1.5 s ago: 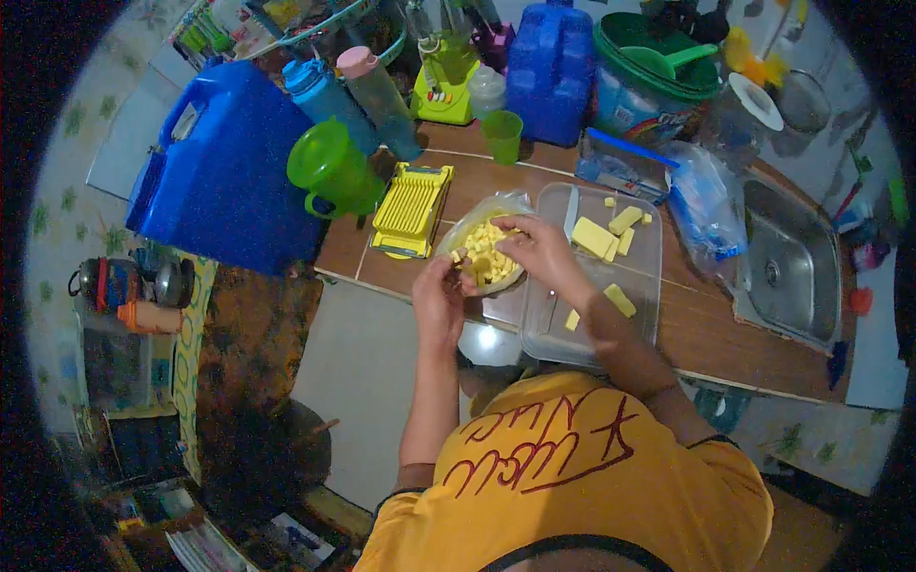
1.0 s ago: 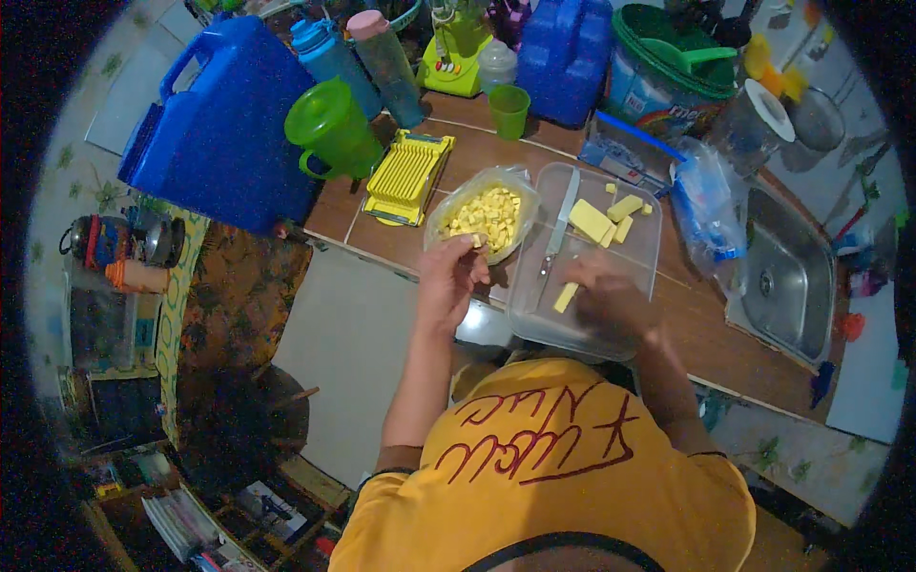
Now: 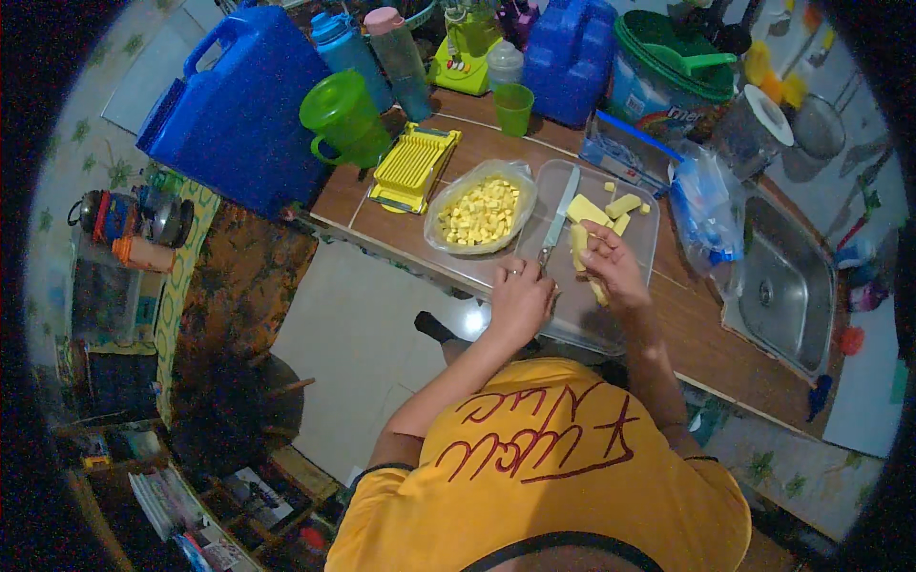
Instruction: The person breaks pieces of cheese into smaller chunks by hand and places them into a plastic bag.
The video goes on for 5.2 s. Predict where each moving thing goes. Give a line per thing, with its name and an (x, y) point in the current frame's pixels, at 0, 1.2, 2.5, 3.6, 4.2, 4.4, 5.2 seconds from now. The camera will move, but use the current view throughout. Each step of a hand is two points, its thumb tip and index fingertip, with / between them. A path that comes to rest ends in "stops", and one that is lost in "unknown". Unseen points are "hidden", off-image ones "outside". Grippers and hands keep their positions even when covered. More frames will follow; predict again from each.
yellow cheese slice: (578, 246) (544, 258) (540, 248) (520, 255) (529, 260) (535, 256) (578, 227)
narrow yellow cheese strip: hidden (545, 284) hidden (529, 271) (539, 264) (547, 260) (562, 265)
left hand: (555, 289)/(550, 282) (538, 259)/(542, 254) (537, 274)/(539, 243) (515, 253)/(523, 247) (529, 238)/(535, 242) (529, 235)/(539, 241) (559, 271)/(563, 254)
right hand: (588, 244)/(585, 221) (553, 266)/(548, 236) (552, 267)/(553, 214) (537, 256)/(531, 221) (541, 248)/(535, 233) (548, 243)/(538, 236) (588, 228)/(584, 219)

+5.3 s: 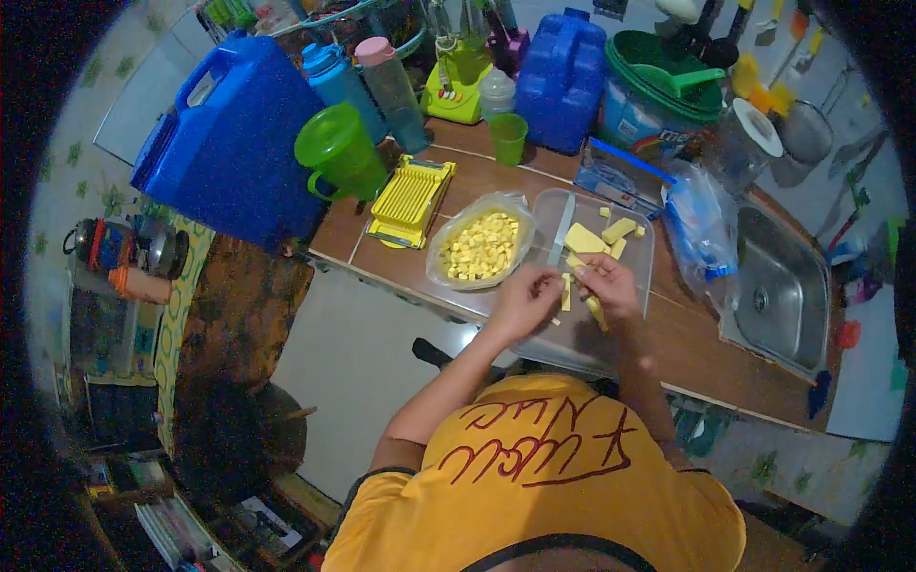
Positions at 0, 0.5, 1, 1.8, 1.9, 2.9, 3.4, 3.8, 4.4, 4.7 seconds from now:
yellow cheese slice: (575, 263) (528, 264) (485, 240) (499, 238) stops
left hand: (562, 288)/(561, 276) (520, 257)/(525, 253) (470, 237)/(471, 230) (473, 232)/(475, 228) (471, 232)/(473, 228) (476, 234)/(478, 227) (485, 236)/(490, 233) stops
right hand: (582, 263)/(578, 253) (537, 265)/(530, 258) (501, 247)/(498, 232) (506, 237)/(504, 226) (506, 237)/(503, 226) (503, 242)/(504, 228) (504, 243)/(507, 227) (509, 239)/(507, 229) stops

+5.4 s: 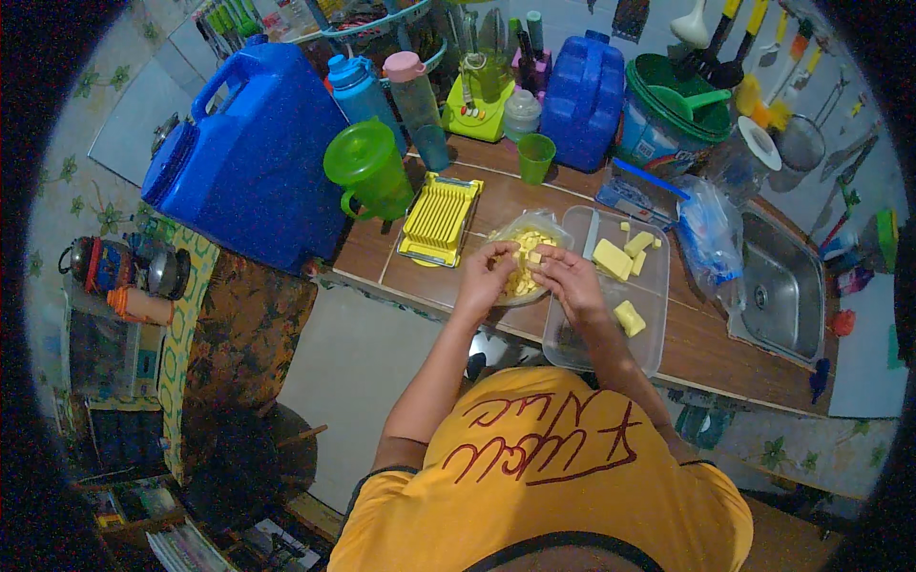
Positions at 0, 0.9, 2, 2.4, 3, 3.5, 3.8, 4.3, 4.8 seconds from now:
left hand: (518, 254)/(519, 248) (527, 258)/(531, 255) (525, 259)/(525, 258) (518, 258)/(517, 252) (516, 253)/(517, 247) (543, 265)/(548, 257) (562, 279)/(569, 272) (569, 283)/(576, 273) (569, 275)/(576, 267)
right hand: (548, 258)/(541, 245) (546, 260)/(539, 251) (548, 268)/(548, 249) (553, 258)/(550, 244) (619, 284)/(618, 276) (611, 291)/(613, 286) (608, 294)/(603, 293) (592, 289)/(587, 289) (590, 287)/(590, 279)

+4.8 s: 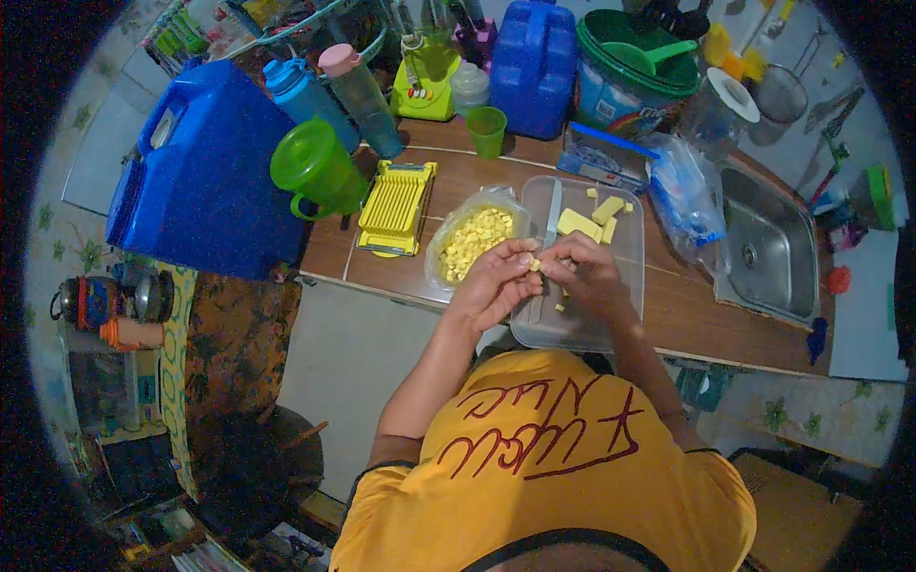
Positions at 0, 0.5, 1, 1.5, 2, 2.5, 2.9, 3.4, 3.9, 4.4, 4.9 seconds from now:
narrow yellow cheese strip: (567, 281) (567, 281) (567, 281) (567, 281) (567, 281) (579, 271) (595, 276) (595, 283) (594, 282) (528, 244) (535, 235)
left hand: (525, 253)/(534, 243) (524, 258)/(535, 264) (521, 253)/(534, 257) (520, 250)/(522, 251) (477, 239)/(466, 226) (546, 265)/(541, 248) (567, 275)/(566, 259) (559, 279)/(561, 271) (552, 273)/(559, 271) (475, 254)/(481, 251) (466, 260)/(469, 257)
right hand: (550, 264)/(550, 255) (550, 266)/(549, 255) (542, 271)/(545, 250) (557, 264)/(561, 230) (564, 281)/(573, 258) (586, 260)/(573, 254) (579, 278)/(573, 269) (574, 283)/(570, 277) (573, 281)/(572, 277) (514, 237)/(517, 232) (516, 227)/(515, 217)

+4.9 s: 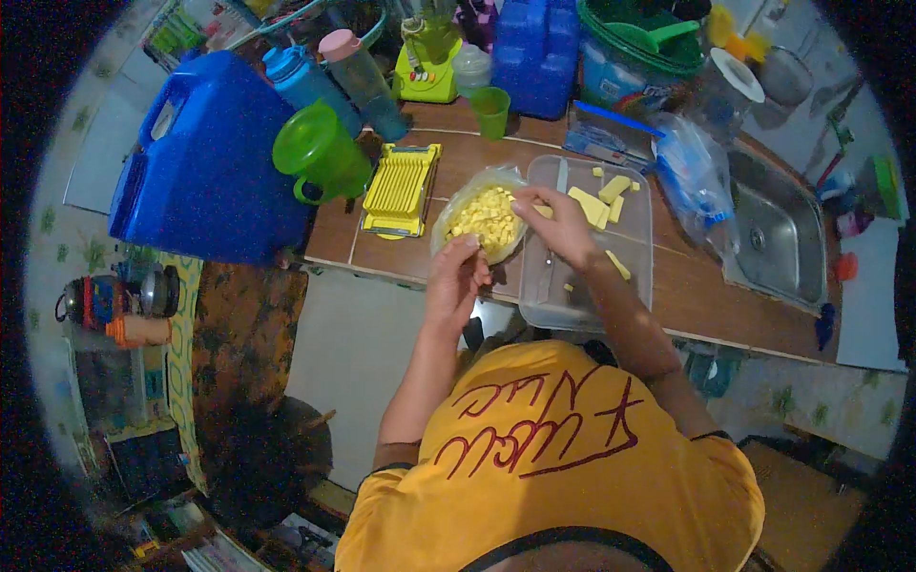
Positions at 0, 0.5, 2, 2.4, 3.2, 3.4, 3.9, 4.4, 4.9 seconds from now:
narrow yellow cheese strip: (542, 210) (579, 283) (588, 281) (577, 285) (535, 243) (515, 245) (494, 219) (489, 217) (498, 215)
small yellow cheese cube: (568, 287) (568, 287) (556, 273) (557, 272) hidden hidden hidden hidden hidden
left hand: (472, 239)/(476, 236) (515, 248)/(520, 244) (544, 269)/(554, 267) (550, 267)/(556, 274) (492, 228)/(479, 217) (511, 246)/(508, 230) (482, 223)/(484, 214) (490, 216)/(492, 212) (480, 215)/(480, 206)
right hand: (522, 205)/(521, 195) (577, 287)/(580, 280) (559, 283)/(561, 252) (557, 280)/(555, 253) (550, 243)/(543, 228) (526, 244)/(527, 220) (514, 218)/(511, 206) stops

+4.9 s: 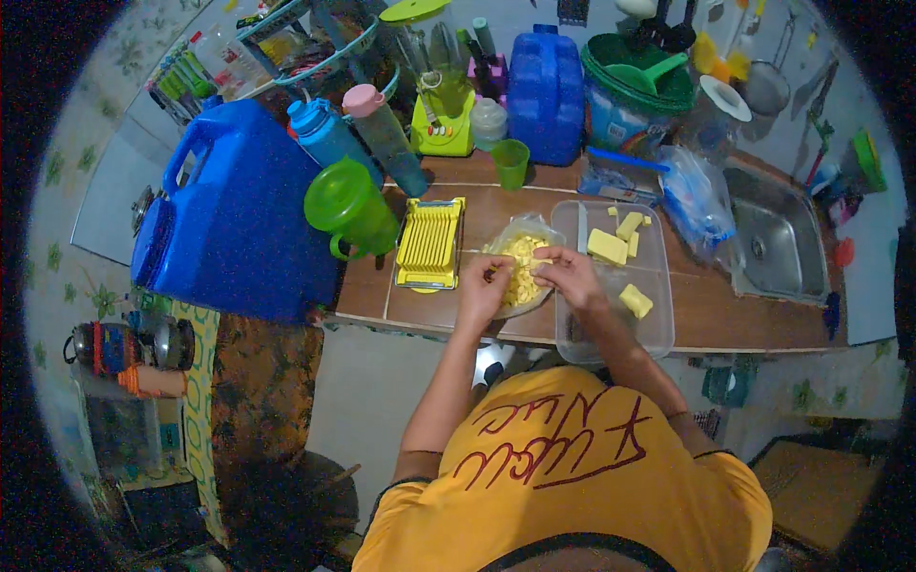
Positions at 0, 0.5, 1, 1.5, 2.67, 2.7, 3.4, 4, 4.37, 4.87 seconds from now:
narrow yellow cheese strip: (540, 263) (553, 267) (593, 247) (566, 268) (551, 269) (548, 271) (530, 280) (536, 271) hidden hidden
left hand: (510, 264)/(509, 255) (541, 266)/(542, 266) (495, 266)/(495, 263) (509, 265)/(503, 259) (504, 263)/(497, 264) (504, 264)/(497, 262) (523, 276)/(524, 277) (508, 268)/(504, 266) (502, 266)/(499, 254) (527, 264)/(507, 231)
right hand: (540, 265)/(538, 250) (574, 270)/(568, 253) (594, 255)/(594, 239) (574, 273)/(568, 253) (557, 273)/(552, 256) (556, 273)/(551, 255) (545, 281)/(541, 261) (540, 275)/(538, 260) (546, 268)/(538, 255) (558, 285)/(555, 262)

